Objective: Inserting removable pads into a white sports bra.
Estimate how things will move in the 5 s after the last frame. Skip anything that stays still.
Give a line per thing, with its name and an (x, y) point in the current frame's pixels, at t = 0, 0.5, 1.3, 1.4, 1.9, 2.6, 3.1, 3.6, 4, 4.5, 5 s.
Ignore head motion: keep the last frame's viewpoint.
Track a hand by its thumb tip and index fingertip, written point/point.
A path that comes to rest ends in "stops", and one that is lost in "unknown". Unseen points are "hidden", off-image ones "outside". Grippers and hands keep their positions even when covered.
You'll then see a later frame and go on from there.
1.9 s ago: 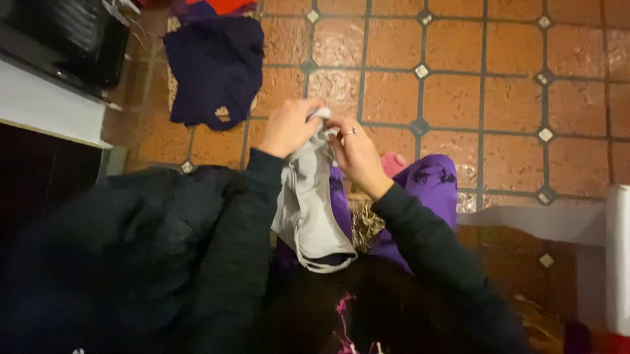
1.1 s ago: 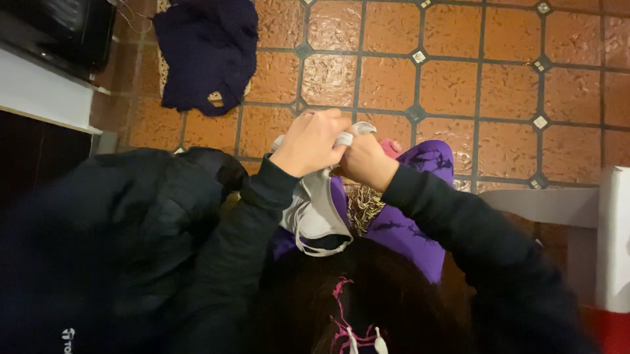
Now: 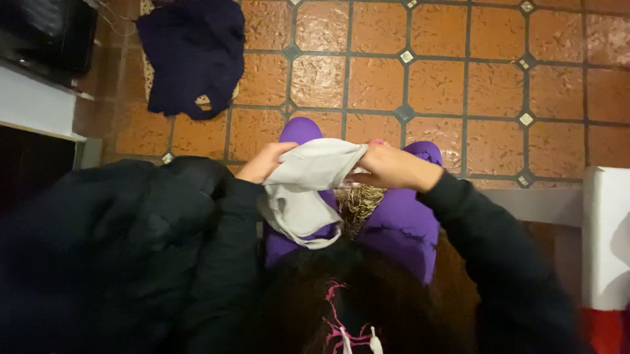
white sports bra: (307, 185) (311, 200) (294, 190) (290, 173) stops
cream foam bra pad: hidden (369, 155) (396, 119) (392, 151) (352, 169) (356, 148) (348, 167) (354, 163) (357, 181) (359, 173) (363, 189)
left hand: (297, 169)/(305, 157) (287, 192)/(295, 189) (267, 171)/(266, 160) (252, 154)/(254, 148) (346, 163)/(342, 139) (323, 163)/(337, 154) (334, 162)/(324, 161) (340, 168)/(344, 162) (346, 176)/(345, 178) (345, 183)/(350, 182) (346, 198)/(345, 206)
right hand: (355, 183)/(344, 170) (379, 167)/(365, 161) (426, 137)/(424, 135) (424, 150)/(425, 144) (370, 182)/(383, 147) (381, 165)/(374, 155) (380, 172)/(384, 155) (373, 173)/(377, 166) (379, 171)/(375, 165) (377, 171)/(375, 170) (372, 183)/(370, 169)

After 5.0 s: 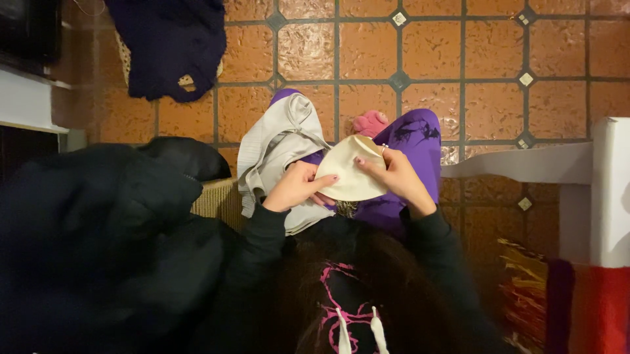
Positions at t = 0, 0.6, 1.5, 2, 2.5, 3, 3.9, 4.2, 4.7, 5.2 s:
white sports bra: (276, 155) (288, 161) (296, 155) (281, 144) (281, 144) (281, 144) (290, 162) (304, 146) (314, 145) (298, 146)
cream foam bra pad: (351, 169) (381, 141) (403, 126) (349, 131) (322, 167) (254, 199) (213, 194) (237, 188) (237, 180) (254, 190)
left hand: (335, 180)/(334, 188) (270, 103)/(268, 104) (250, 198)/(247, 200) (287, 180)/(281, 166) (311, 157)/(302, 135) (249, 198)/(248, 181) (196, 205)/(197, 193) (217, 196)/(222, 189) (211, 188)/(220, 179) (243, 189)/(243, 179)
right hand: (360, 163)/(357, 148) (390, 143)/(386, 139) (427, 128)/(417, 123) (360, 150)/(360, 136) (347, 160)/(352, 136) (317, 175)/(310, 166) (324, 193)/(308, 183) (265, 171)/(288, 163) (266, 171)/(281, 161) (274, 167)/(283, 166)

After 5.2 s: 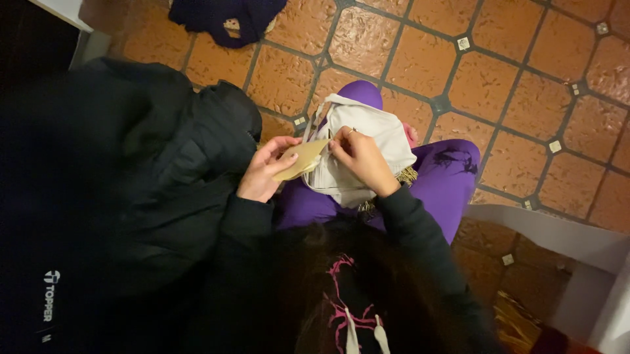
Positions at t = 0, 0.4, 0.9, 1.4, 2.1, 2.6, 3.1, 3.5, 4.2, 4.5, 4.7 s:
white sports bra: (362, 133) (367, 134) (372, 135) (372, 136) (373, 135) (370, 137) (373, 140) (365, 146) (356, 159) (354, 157) (370, 143)
cream foam bra pad: (301, 159) (312, 146) (317, 160) (329, 150) (322, 157) (319, 155) (317, 152) (315, 150) (310, 155) stops
left hand: (291, 155)/(294, 144) (304, 151)/(311, 133) (312, 158)/(312, 146) (328, 165)/(322, 146) (324, 151)/(326, 142) (323, 158)/(328, 149) (323, 147)/(322, 139) (327, 152)/(320, 134) (321, 168)/(315, 143) (325, 159)/(317, 144) (318, 151)/(315, 138)
right hand: (331, 144)/(339, 146) (331, 154)/(340, 138) (338, 147)/(344, 138) (338, 147)/(344, 136) (340, 146)/(343, 132) (339, 152)/(340, 142) (325, 164)/(329, 156) (342, 149)/(344, 128) (343, 148)/(347, 144) (342, 144)/(361, 138) (325, 159)/(336, 157)

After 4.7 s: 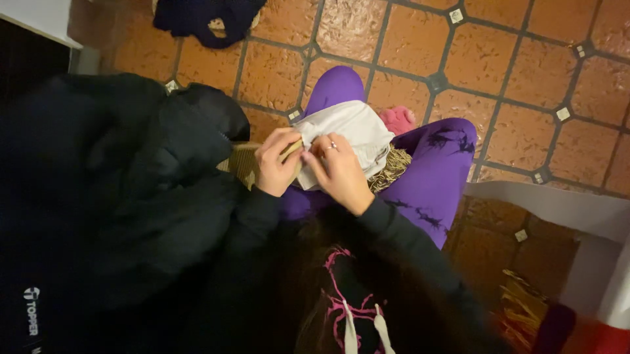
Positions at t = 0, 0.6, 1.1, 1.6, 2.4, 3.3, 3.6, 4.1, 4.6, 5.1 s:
white sports bra: (348, 136) (352, 142) (348, 142) (350, 145) (358, 140) (341, 151) (339, 151) (334, 148) (344, 140) (341, 143)
left hand: (300, 149)/(296, 136) (302, 152)/(306, 144) (305, 148)/(305, 138) (311, 141)/(317, 140) (307, 154)/(305, 138) (309, 154)/(311, 132) (315, 157)/(312, 136) (302, 166)/(298, 147) (303, 166)/(297, 146) (293, 162)/(294, 152)
right hand: (305, 156)/(316, 153) (308, 158)/(314, 154) (312, 185)/(305, 166) (307, 205)/(297, 190) (309, 156)/(323, 150) (330, 150)/(334, 132) (330, 150)/(332, 139) (356, 139)/(355, 126) (310, 169)/(326, 164) (302, 186)/(304, 178)

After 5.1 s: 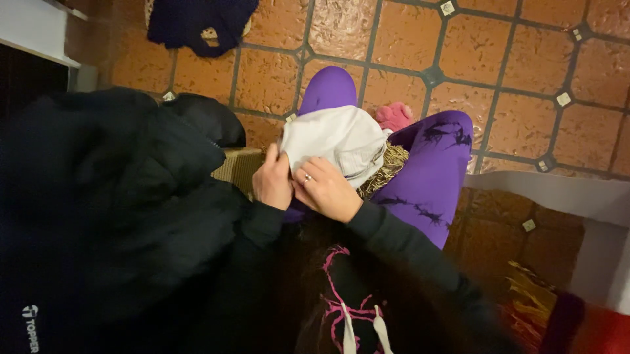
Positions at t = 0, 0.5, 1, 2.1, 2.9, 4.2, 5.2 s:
white sports bra: (333, 144) (329, 146) (328, 154) (329, 151) (332, 148) (328, 149) (316, 148)
left hand: (287, 165)/(287, 155) (293, 167)/(291, 167) (290, 173)/(294, 155) (288, 157)/(286, 140) (289, 138)/(290, 128) (316, 147)/(306, 112) (293, 150)/(287, 119)
right hand: (296, 188)/(297, 180) (297, 196)/(295, 184) (320, 160)/(313, 145) (304, 203)/(297, 185) (310, 212)/(301, 199) (331, 141)/(343, 141) (331, 170)/(330, 158)

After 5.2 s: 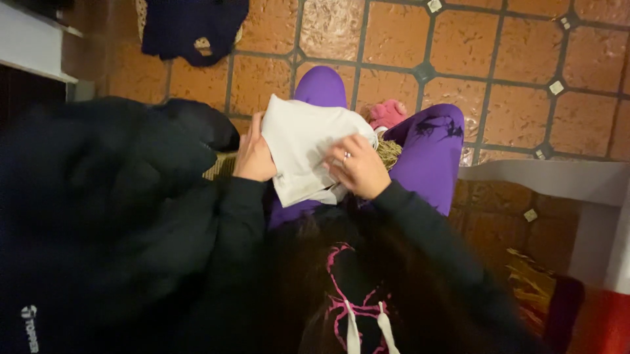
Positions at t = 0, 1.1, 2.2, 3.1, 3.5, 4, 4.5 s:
white sports bra: (311, 148) (318, 148) (328, 149) (329, 149) (333, 150) (326, 152) (320, 155)
left hand: (288, 150)/(281, 120) (291, 156)/(285, 127) (301, 158)/(298, 138) (289, 164)/(290, 157) (303, 159)/(305, 146) (311, 165)/(301, 148) (299, 163)/(283, 152)
right hand: (327, 168)/(326, 157) (306, 209)/(306, 183) (324, 201)/(305, 186) (315, 203)/(307, 189) (316, 205)/(306, 192) (340, 156)/(343, 153) (325, 147)/(327, 131)

